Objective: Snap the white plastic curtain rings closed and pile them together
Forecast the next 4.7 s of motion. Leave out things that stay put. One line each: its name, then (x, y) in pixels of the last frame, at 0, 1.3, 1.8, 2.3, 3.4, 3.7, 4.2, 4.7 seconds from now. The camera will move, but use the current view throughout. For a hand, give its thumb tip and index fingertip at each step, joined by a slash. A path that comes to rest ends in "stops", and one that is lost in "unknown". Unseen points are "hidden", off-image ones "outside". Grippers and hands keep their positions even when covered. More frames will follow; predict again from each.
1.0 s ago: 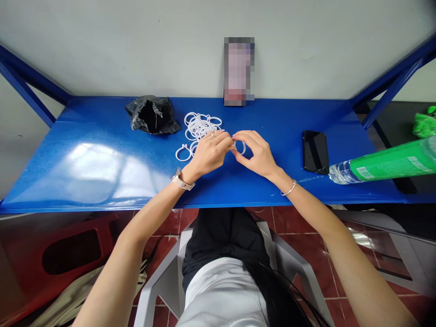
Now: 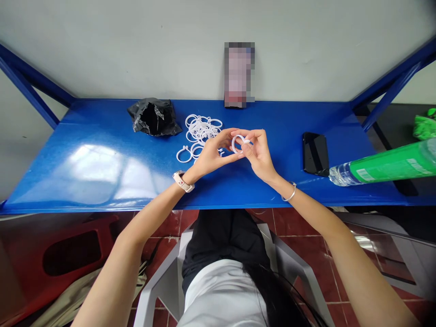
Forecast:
white plastic curtain ring: (239, 144) (232, 142) (232, 138) (232, 139) (230, 141) (242, 136) (270, 130) (270, 130)
left hand: (245, 156)/(242, 131) (235, 148)/(236, 132) (236, 146)/(236, 127) (236, 146)/(235, 129) (234, 148)/(234, 133) (229, 142)/(231, 129) (215, 134)/(219, 126) (217, 138)/(221, 139)
right hand: (244, 145)/(241, 138) (243, 141)/(239, 141) (244, 139)/(241, 139) (243, 140)/(242, 140) (239, 144)/(239, 146) (249, 138)/(250, 140) (269, 129)/(275, 132) (251, 140)/(251, 137)

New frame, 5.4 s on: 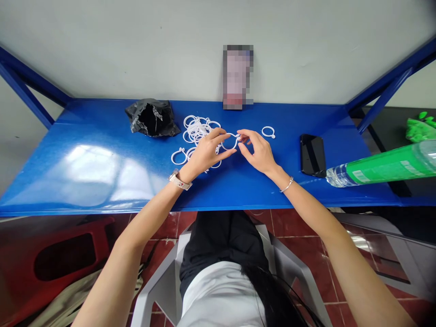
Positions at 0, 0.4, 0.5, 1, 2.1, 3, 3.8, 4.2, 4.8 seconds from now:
left hand: (233, 149)/(233, 137) (233, 151)/(235, 139) (232, 151)/(235, 140) (231, 152)/(235, 137) (238, 153)/(233, 140) (241, 159)/(233, 141) stops
right hand: (240, 144)/(235, 135) (239, 143)/(237, 142) (238, 143)/(236, 143) (235, 147)/(236, 147) (240, 148)/(236, 148) (240, 149)/(235, 151) (241, 147)/(239, 154) (240, 147)/(237, 148) (240, 148)/(239, 148)

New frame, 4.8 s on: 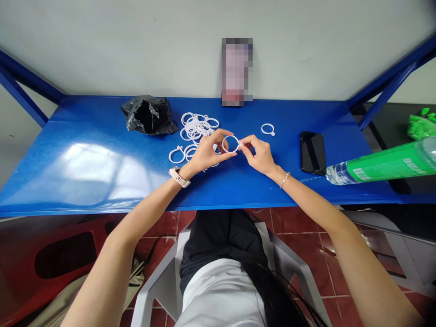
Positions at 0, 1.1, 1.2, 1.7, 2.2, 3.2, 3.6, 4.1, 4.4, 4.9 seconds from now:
white plastic curtain ring: (230, 144) (231, 146) (231, 146) (231, 147) (231, 144) (233, 146) (233, 147) (232, 144) (233, 144) (236, 150)
left hand: (239, 155)/(233, 137) (240, 156)/(233, 140) (240, 156)/(234, 140) (239, 156)/(234, 140) (238, 154)/(233, 137) (238, 155)/(236, 139) (238, 156)/(236, 139) (237, 152)/(236, 135) (237, 151)/(238, 135) (244, 161)/(241, 141)

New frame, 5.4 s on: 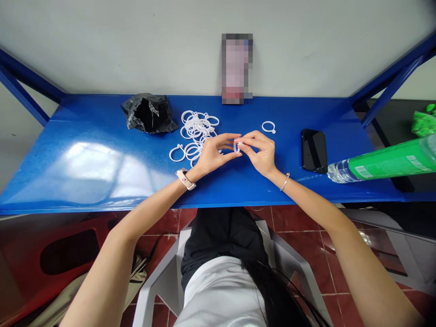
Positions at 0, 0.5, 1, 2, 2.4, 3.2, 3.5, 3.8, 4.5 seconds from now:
white plastic curtain ring: (236, 146) (236, 146) (236, 146) (230, 140) (232, 143) (233, 141) (256, 127) (269, 128) (269, 131)
left hand: (246, 157)/(242, 137) (245, 157)/(241, 137) (245, 155)/(241, 137) (233, 147)/(236, 129) (234, 150)/(236, 134) (241, 151)/(239, 130) (225, 137)/(227, 125) (208, 129)/(212, 123) (219, 137)/(219, 137)
right hand: (237, 143)/(232, 144) (237, 144)/(233, 145) (238, 143)/(233, 144) (237, 141)/(236, 138) (234, 147)/(233, 142) (241, 138)/(235, 147) (251, 128)/(253, 137) (263, 121)/(269, 130) (261, 123)/(262, 129)

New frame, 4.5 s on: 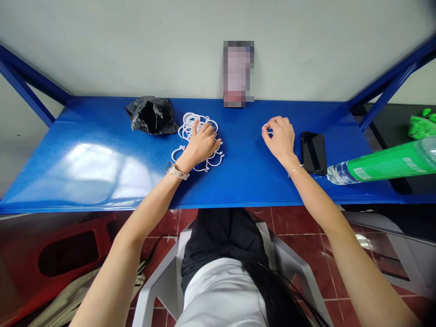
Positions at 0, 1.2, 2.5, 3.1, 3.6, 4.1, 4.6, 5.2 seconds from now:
white plastic curtain ring: (211, 128) (241, 143) (240, 146) (241, 146) (241, 146) (238, 147) stops
left hand: (221, 139)/(220, 139) (240, 152)/(244, 135) (235, 149)/(235, 148) (238, 150)/(238, 142) (244, 161)/(243, 132) (239, 156)/(242, 140) (238, 154)/(240, 135) (240, 155)/(239, 140)
right hand: (261, 126)/(263, 131) (236, 151)/(237, 136) (234, 153)/(232, 137) (234, 157)/(234, 139) (239, 156)/(240, 137) (242, 144)/(235, 140) (244, 144)/(243, 141) (243, 146)/(243, 146)

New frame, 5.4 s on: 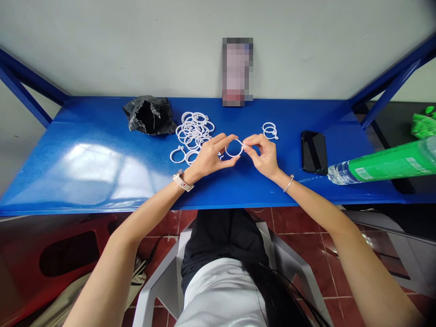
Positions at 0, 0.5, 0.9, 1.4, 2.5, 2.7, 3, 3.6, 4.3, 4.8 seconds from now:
white plastic curtain ring: (234, 147) (234, 141) (234, 142) (234, 145) (233, 141) (233, 141) (232, 142) (246, 130) (277, 130) hidden
white plastic curtain ring: hidden hidden hidden hidden hidden hidden hidden (219, 147) (220, 146) (230, 143)
left hand: (239, 156)/(239, 140) (238, 150)/(238, 131) (238, 151)/(239, 130) (243, 156)/(235, 139) (242, 153)/(237, 133) (242, 152)/(237, 133) (240, 151)/(237, 134) (221, 135)/(223, 130) (224, 150)/(220, 145) (230, 151)/(232, 140)
right hand: (243, 147)/(244, 147) (244, 144)/(244, 142) (244, 144)/(243, 142) (243, 146)/(244, 146) (242, 144)/(243, 143) (242, 144)/(242, 142) (241, 145)/(243, 144) (253, 133)/(254, 134) (278, 127)/(278, 129) (259, 132)/(255, 129)

